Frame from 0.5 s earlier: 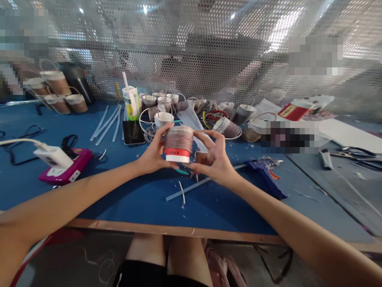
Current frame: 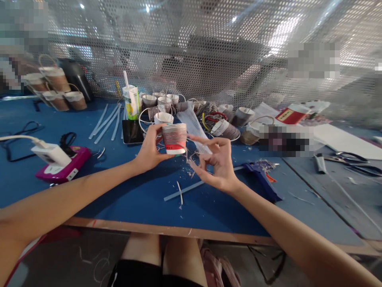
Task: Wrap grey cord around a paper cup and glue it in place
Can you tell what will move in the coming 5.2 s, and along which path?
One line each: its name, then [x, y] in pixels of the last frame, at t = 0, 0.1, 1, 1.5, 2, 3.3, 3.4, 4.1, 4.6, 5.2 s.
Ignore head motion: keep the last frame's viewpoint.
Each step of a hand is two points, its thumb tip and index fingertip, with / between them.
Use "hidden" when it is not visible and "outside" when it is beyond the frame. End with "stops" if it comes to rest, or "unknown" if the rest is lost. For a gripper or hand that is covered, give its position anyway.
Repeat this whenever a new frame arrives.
red and white paper cup wrapped in grey cord: [175, 139] [175, 138] [165, 131] [165, 131] [165, 131] [170, 137] [170, 137] [169, 136] [168, 135] [167, 133]
blue hot glue gun with glue stick: [261, 179] [261, 179] [261, 179] [262, 171] hidden [214, 150] [215, 151] [217, 150] [219, 150] [221, 149]
thin grey cord: [190, 159] [189, 161] [189, 157] [184, 153] [184, 153] [183, 160] stops
left hand: [180, 156]/[168, 127] [179, 156]/[166, 128] [175, 147]/[154, 123] [174, 146]/[154, 124] [174, 145]/[154, 123] [174, 150]/[164, 125] [174, 150]/[164, 125] [174, 151]/[162, 125] [174, 152]/[160, 124] [173, 151]/[158, 125]
right hand: [191, 167]/[204, 150] [190, 169]/[200, 159] [198, 149]/[201, 150] [244, 179]/[262, 178] unknown

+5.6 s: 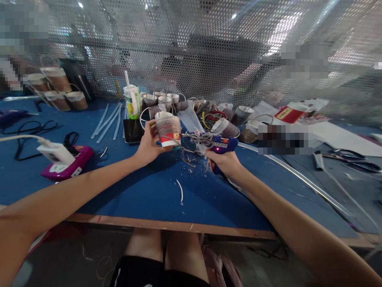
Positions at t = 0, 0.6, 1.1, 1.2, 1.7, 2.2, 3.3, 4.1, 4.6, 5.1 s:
red and white paper cup wrapped in grey cord: [169, 132] [166, 130] [167, 130] [167, 131] [170, 133] [171, 134] [170, 135] [179, 138] stops
blue hot glue gun with glue stick: [221, 146] [233, 153] [235, 159] [235, 159] [237, 166] stops
left hand: [175, 149]/[158, 124] [174, 145]/[157, 122] [174, 145]/[158, 121] [173, 145]/[159, 122] [173, 149]/[160, 124] [175, 151]/[162, 125] [175, 154]/[161, 125] [179, 155]/[173, 123] [179, 155]/[173, 126] [178, 156]/[174, 127]
right hand: [204, 153]/[210, 158] [229, 159]/[243, 155] [196, 151]/[206, 150] [191, 150]/[200, 153] [206, 126]/[200, 143] [193, 140]/[187, 151] [196, 143]/[204, 128] [186, 153]/[191, 124] [186, 154]/[191, 125] [189, 152]/[192, 126]

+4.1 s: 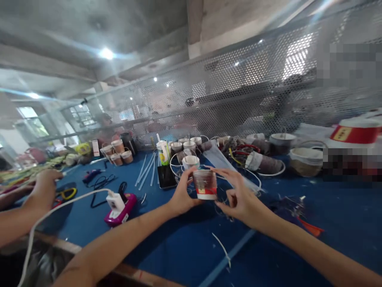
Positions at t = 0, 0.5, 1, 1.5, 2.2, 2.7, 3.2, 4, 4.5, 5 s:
left hand: [209, 203]/[197, 169] [209, 203]/[197, 172] [209, 205]/[198, 173] [208, 204]/[199, 175] [208, 203]/[199, 178] [207, 201]/[198, 176] [205, 199]/[192, 173] [206, 199]/[190, 172] [205, 199]/[191, 171] [200, 198]/[196, 171]
right hand: [216, 200]/[213, 170] [217, 202]/[214, 171] [219, 199]/[215, 171] [222, 206]/[216, 175] [222, 211]/[214, 177] [221, 210]/[216, 181] [232, 206]/[222, 200] [242, 178]/[245, 187] [218, 212]/[207, 204] [257, 202]/[275, 187]

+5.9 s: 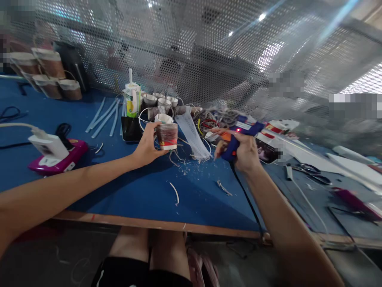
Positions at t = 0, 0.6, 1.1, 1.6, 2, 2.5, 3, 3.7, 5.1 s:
blue hot glue gun with glue stick: [240, 136] [209, 152] [208, 152] [210, 152] [212, 150] [215, 149] [231, 170] [232, 175] [232, 175]
right hand: [230, 131]/[220, 138] [191, 156]/[196, 166] [191, 158]/[198, 166] [194, 158]/[199, 167] [196, 158]/[202, 165] [198, 154]/[204, 160] [231, 173]/[244, 175] [192, 147]/[184, 158] [215, 139]/[206, 152]

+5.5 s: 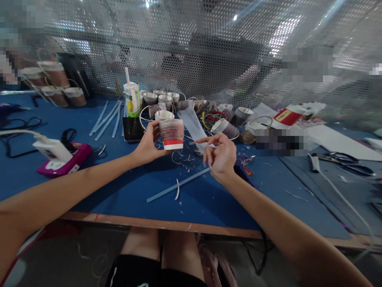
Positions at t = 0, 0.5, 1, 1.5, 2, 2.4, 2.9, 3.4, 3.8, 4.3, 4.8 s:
red and white paper cup wrapped in grey cord: [173, 134] [173, 144] [173, 141] [172, 140] stops
blue hot glue gun with glue stick: [242, 171] [237, 167] [274, 145] [213, 147] [212, 149] [215, 148] [255, 153] [249, 167] stops
thin grey cord: [179, 157] [175, 163] [174, 161] [174, 161] [174, 161] [174, 160] [173, 160] [172, 157] [171, 157] [173, 158] [188, 160]
left hand: [173, 151]/[164, 125] [172, 157]/[172, 130] [173, 152]/[169, 128] [171, 152]/[167, 127] [172, 152]/[167, 128] [172, 152]/[166, 127] [173, 151]/[167, 127] [172, 151]/[167, 128] [174, 151]/[167, 127] [173, 152]/[167, 127] [170, 163]/[188, 127]
right hand: [219, 131]/[209, 145] [230, 172]/[246, 167] [260, 143]/[257, 151] [192, 152]/[203, 162] [191, 153]/[202, 160] [193, 152]/[207, 163] [242, 154]/[251, 158] [186, 153]/[191, 160] [205, 126]/[202, 149] [210, 123]/[205, 143] [223, 124]/[216, 136]

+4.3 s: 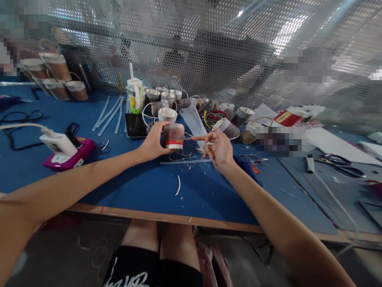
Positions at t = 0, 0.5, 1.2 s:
red and white paper cup wrapped in grey cord: [174, 136] [176, 135] [182, 133]
thin grey cord: [176, 155] [191, 158] [191, 158]
left hand: [175, 149]/[170, 124] [172, 160]/[192, 126] [182, 162]/[203, 155]
right hand: [213, 123]/[208, 142] [225, 124]/[218, 135] [216, 133]/[208, 137]

